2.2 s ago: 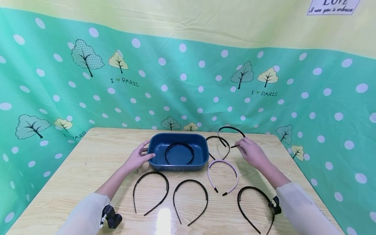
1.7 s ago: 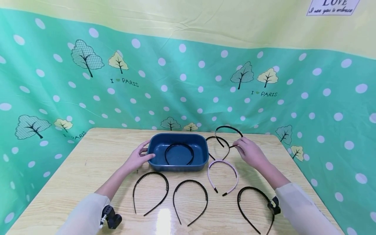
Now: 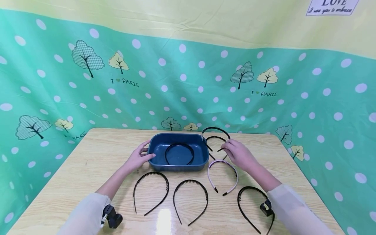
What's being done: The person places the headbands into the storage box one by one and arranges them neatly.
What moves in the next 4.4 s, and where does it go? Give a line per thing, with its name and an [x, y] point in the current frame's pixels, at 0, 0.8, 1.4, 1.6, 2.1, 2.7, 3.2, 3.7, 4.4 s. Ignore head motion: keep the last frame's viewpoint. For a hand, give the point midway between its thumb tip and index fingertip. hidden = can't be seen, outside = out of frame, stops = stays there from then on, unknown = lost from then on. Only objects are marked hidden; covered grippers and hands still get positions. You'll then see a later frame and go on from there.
glossy black headband: [216, 138] [208, 140] [203, 141] [201, 142] [194, 143] [187, 147] [182, 149] [181, 150] [180, 153]
right hand: [221, 150] [214, 152] [208, 153] [206, 153] [200, 155] [192, 157] [187, 159] [185, 159] [184, 160]

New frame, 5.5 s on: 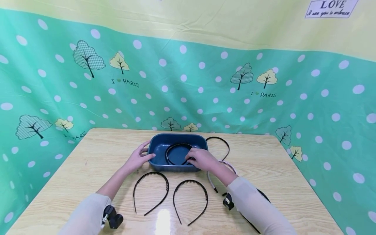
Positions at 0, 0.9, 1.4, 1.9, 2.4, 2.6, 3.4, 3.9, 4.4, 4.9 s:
right hand: [184, 162] [184, 163] [184, 163] [187, 159] [193, 152] [196, 149] [219, 138] [228, 140] [230, 145] [229, 145]

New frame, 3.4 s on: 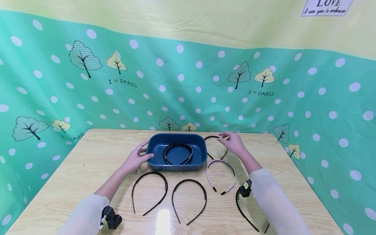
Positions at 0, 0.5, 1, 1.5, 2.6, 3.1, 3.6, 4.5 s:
right hand: [217, 137] [226, 139] [228, 144] [227, 144] [226, 148] [226, 148] [227, 147] [230, 142]

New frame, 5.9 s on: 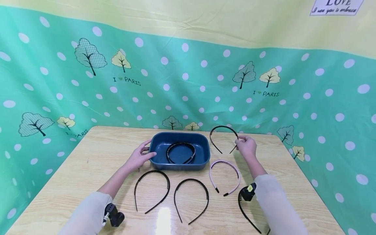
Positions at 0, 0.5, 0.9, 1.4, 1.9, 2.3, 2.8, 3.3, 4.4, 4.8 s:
thin black headband: [224, 138] [223, 137] [222, 137] [221, 137] [217, 136] [215, 138] [209, 139] [201, 143] [189, 146] [187, 145]
right hand: [237, 139] [236, 139] [235, 139] [234, 139] [231, 138] [227, 139] [222, 140] [214, 142] [201, 144] [198, 144]

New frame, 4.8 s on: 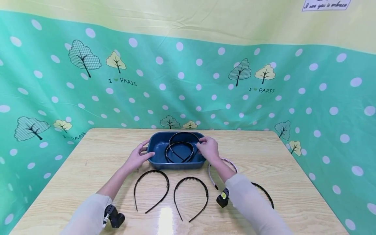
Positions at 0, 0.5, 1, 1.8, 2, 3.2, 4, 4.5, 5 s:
thin black headband: [184, 144] [182, 150] stops
right hand: [196, 142] [192, 146] [187, 152] [191, 147] [192, 146] [217, 147] [228, 154] [227, 160] [227, 162]

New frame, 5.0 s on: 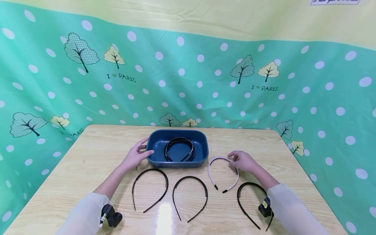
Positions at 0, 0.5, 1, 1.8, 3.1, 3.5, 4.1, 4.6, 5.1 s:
light pink toothed headband: [223, 173] [223, 173] [223, 173] [226, 170] [226, 159] [226, 157] [225, 154] [224, 150] [221, 147]
right hand: [227, 161] [226, 162] [227, 162] [230, 157] [230, 146] [230, 144] [229, 142] [229, 138] [226, 135]

